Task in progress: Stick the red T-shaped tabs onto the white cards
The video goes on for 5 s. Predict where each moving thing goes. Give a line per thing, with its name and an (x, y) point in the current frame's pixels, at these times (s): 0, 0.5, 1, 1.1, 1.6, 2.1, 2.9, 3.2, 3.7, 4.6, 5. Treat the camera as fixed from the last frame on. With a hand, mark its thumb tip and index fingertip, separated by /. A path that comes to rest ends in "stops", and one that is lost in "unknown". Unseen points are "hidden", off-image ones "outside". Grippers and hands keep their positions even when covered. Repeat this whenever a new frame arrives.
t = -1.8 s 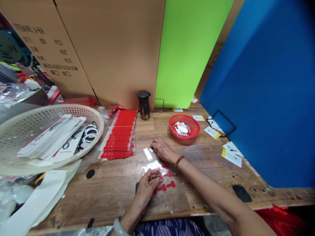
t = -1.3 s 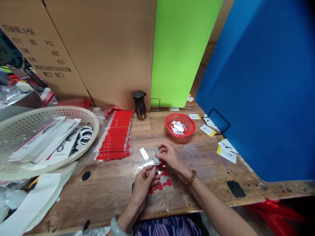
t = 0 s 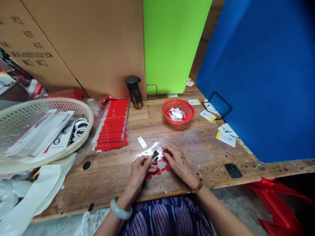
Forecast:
small white card: (154, 157) (151, 149) (151, 149) (150, 148) (152, 152) (159, 162) (160, 162) (159, 162) (158, 159) (157, 162) (156, 162)
red T-shaped tab: hidden (157, 152) (157, 154) (157, 154) (164, 157) (164, 162) (164, 162) (164, 164) (163, 160) (162, 162) (162, 162)
left hand: (155, 157)/(154, 160) (153, 149)/(151, 149) (153, 149)/(150, 149) (153, 149)/(150, 148) (155, 155)/(152, 150) (165, 166)/(162, 158) (166, 167)/(164, 159) (166, 164)/(163, 159) (163, 161)/(160, 157) (164, 163)/(159, 158) (163, 163)/(159, 159)
right hand: (165, 153)/(162, 151) (163, 151)/(160, 151) (162, 152)/(162, 155) (162, 153)/(162, 157) (166, 156)/(169, 156) (168, 159)/(170, 161) (169, 161)/(169, 162) (168, 161)/(168, 162) (168, 161)/(167, 163) (167, 160)/(166, 162) (166, 159)/(165, 161)

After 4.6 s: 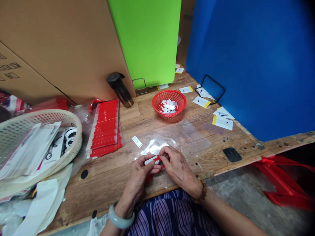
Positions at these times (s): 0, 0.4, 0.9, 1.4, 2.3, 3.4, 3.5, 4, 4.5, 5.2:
small white card: (137, 142) (137, 142) (137, 142) (137, 142) (136, 141) (145, 157) (148, 157) (158, 161) (161, 167) (149, 154)
left hand: (158, 160)/(155, 156) (159, 161)/(155, 156) (158, 161)/(155, 156) (158, 162)/(157, 157) (148, 157)/(147, 154) (142, 155)/(146, 156) (147, 159)/(147, 157) (155, 162)/(153, 160) (160, 168)/(159, 167) (149, 154)/(146, 153)
right hand: (163, 156)/(161, 159) (161, 156)/(160, 157) (161, 151)/(160, 157) (156, 160)/(159, 160) (138, 142)/(134, 139) (145, 152)/(144, 151) (151, 156)/(148, 151) (160, 167)/(158, 158) (163, 174)/(160, 164) (163, 155)/(161, 157)

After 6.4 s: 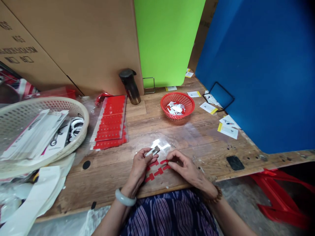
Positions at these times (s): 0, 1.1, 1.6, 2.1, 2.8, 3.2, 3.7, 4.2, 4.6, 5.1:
small white card: (153, 151) (160, 161) (160, 162) (159, 161) (158, 162) (158, 161) (157, 161) (158, 162) (155, 167) hidden
red T-shaped tab: (164, 161) (165, 161) (165, 161) (163, 161) (164, 161) (164, 161) (164, 159) (163, 164) (160, 167) hidden
left hand: (155, 154)/(152, 150) (166, 165)/(162, 156) (165, 165)/(161, 157) (166, 162)/(161, 157) (165, 163)/(161, 158) (165, 163)/(160, 158) (163, 164)/(160, 158) (165, 164)/(161, 160) (162, 163)/(159, 163) (145, 162)/(145, 157)
right hand: (169, 163)/(169, 163) (171, 159)/(169, 160) (170, 160)/(169, 161) (168, 161)/(168, 163) (169, 159)/(168, 161) (169, 158)/(167, 161) (172, 153)/(173, 146) (164, 159)/(165, 163) (160, 163)/(162, 166) (184, 113)/(183, 110)

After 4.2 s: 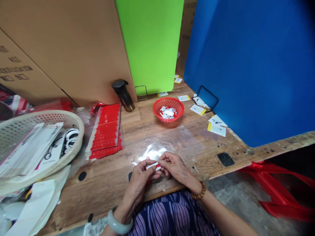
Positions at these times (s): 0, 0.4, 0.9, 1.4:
left hand: (159, 167)/(156, 163) (156, 166)/(154, 167) (140, 166)/(141, 162) (140, 165)/(140, 157)
right hand: (158, 162)/(160, 166) (154, 166)/(157, 169) (173, 117)/(173, 115) (180, 160)/(176, 150)

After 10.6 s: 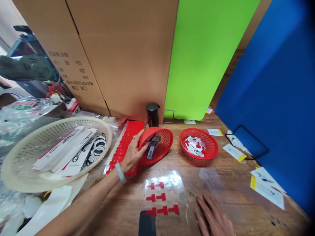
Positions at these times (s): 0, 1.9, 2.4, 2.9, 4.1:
clear sheet of red tabs: (162, 199) (162, 199) (162, 199) (162, 199) (166, 208)
red plastic basket: (155, 146) hidden hidden (100, 117) (100, 117)
bunch of small white cards: (153, 144) (175, 166) stops
small white card: hidden (197, 174) (197, 174) (197, 174) (199, 191)

